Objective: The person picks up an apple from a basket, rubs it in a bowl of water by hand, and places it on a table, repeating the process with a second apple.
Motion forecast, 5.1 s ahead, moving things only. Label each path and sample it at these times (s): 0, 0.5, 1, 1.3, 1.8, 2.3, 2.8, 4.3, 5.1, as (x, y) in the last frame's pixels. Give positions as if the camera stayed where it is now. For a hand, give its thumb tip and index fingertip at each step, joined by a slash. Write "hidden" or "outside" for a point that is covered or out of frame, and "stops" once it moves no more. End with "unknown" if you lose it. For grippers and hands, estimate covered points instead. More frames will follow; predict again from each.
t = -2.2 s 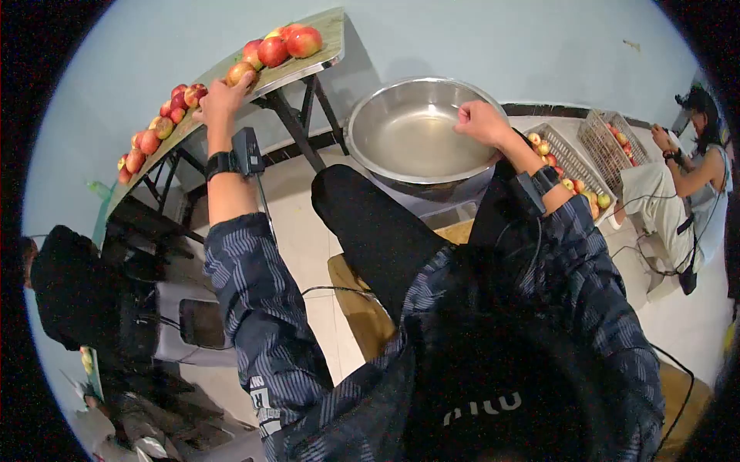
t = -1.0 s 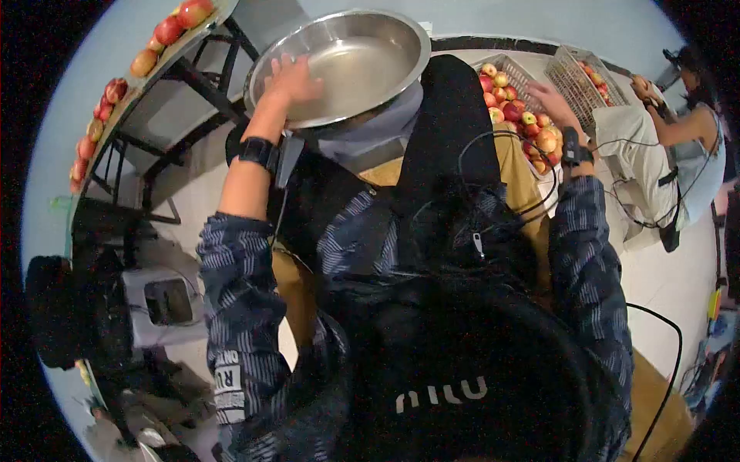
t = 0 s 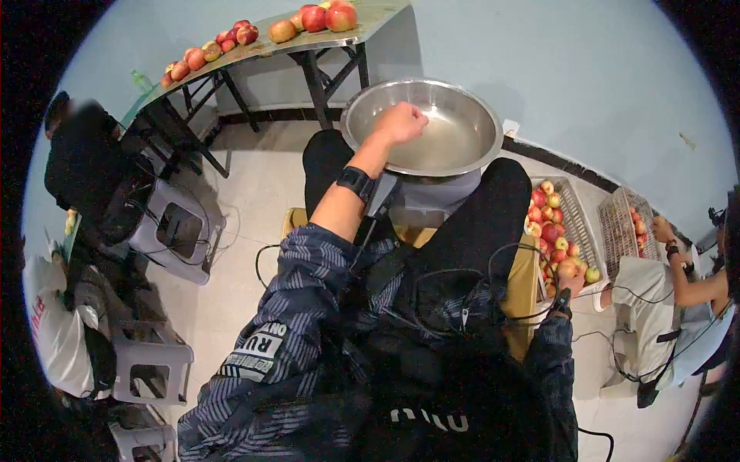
red and pale yellow apple: (568, 269) (593, 232) (454, 103) (441, 124) (411, 111) (412, 131) (411, 148) (416, 128) (411, 138)
left hand: (425, 123)/(424, 125) (424, 120)/(419, 119) (442, 130)/(440, 89) (442, 147)/(443, 109) (409, 128)/(407, 99) (410, 150)/(411, 120) (423, 162)/(403, 137) (426, 132)/(412, 115) (420, 130)/(388, 134)
right hand: (564, 266)/(575, 264) (595, 230)/(599, 222) (444, 107)/(451, 109) (435, 136)/(448, 124) (446, 127)/(447, 102) (454, 116)/(449, 113) (449, 117)/(450, 124) (461, 96)/(457, 127) (448, 115)/(455, 130)

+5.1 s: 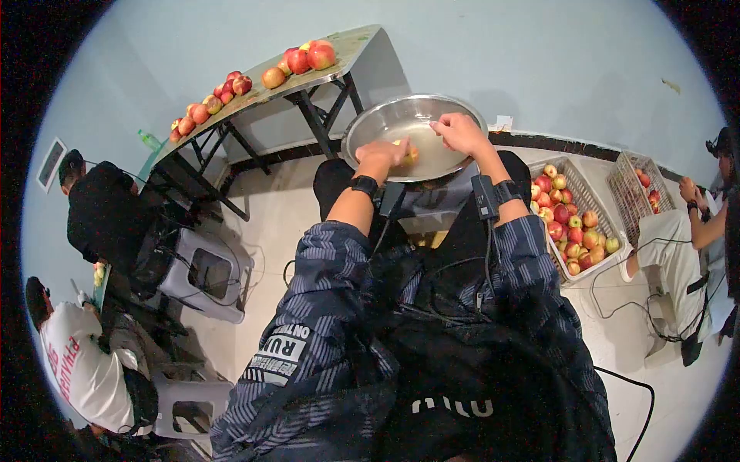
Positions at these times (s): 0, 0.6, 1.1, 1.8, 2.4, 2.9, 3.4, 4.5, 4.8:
red and pale yellow apple: (405, 151) (409, 151) (416, 133) (420, 141) (422, 132) stops
left hand: (412, 143)/(386, 153) (417, 163)/(403, 140) (408, 115)/(404, 116) (421, 126)/(418, 131) (419, 122)/(417, 124) (412, 125)/(413, 124) (411, 119)/(411, 132) (419, 125)/(420, 131) (417, 120)/(420, 123)
right hand: (431, 123)/(442, 136) (433, 126)/(440, 135) (414, 153)/(418, 118) (414, 161)/(428, 147) (413, 146)/(423, 143) (410, 152)/(431, 133) (413, 160)/(427, 142) (408, 154)/(429, 135) (409, 148)/(427, 131)

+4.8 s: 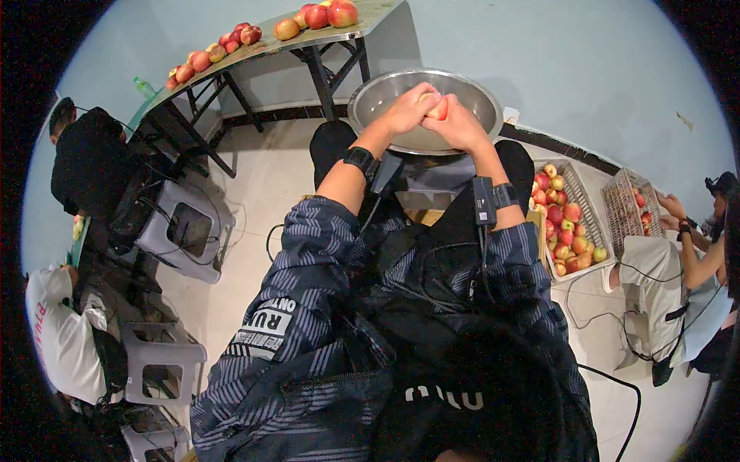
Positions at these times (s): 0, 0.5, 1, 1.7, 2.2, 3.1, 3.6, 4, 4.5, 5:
left hand: (436, 94)/(436, 97) (426, 89)/(425, 96) (417, 81)/(420, 104) (430, 88)/(434, 105) (431, 91)/(429, 114) (422, 90)/(423, 112) (432, 92)/(431, 117) (421, 92)/(422, 110) (420, 96)/(420, 115) (440, 106)/(434, 116)

